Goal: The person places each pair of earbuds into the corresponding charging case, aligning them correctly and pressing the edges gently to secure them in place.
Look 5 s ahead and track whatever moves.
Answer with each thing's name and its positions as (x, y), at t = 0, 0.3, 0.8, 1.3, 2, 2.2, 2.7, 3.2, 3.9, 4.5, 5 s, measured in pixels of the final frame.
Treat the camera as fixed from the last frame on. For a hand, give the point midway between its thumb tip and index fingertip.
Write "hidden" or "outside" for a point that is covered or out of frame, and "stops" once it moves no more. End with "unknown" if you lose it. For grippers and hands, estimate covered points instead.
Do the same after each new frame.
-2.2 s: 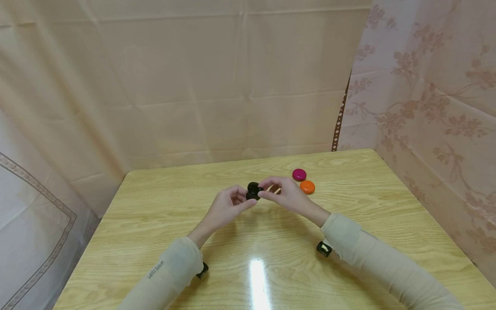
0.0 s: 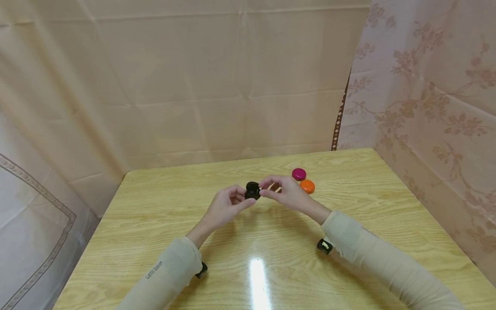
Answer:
right hand: (261, 191) (262, 187) (265, 188) (269, 195) (272, 196) (272, 197) (269, 199) (270, 201) (271, 201) (270, 198) (269, 192)

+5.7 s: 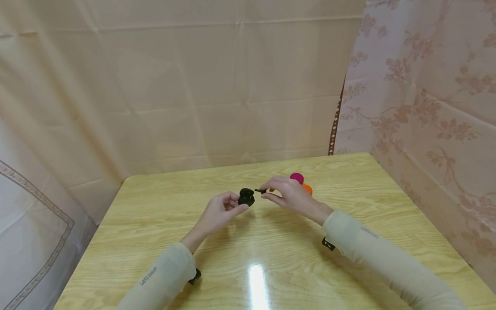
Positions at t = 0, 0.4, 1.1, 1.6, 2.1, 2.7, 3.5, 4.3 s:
right hand: (262, 194) (260, 199) (259, 201) (259, 202) (257, 199) (256, 199) (255, 203) (255, 199)

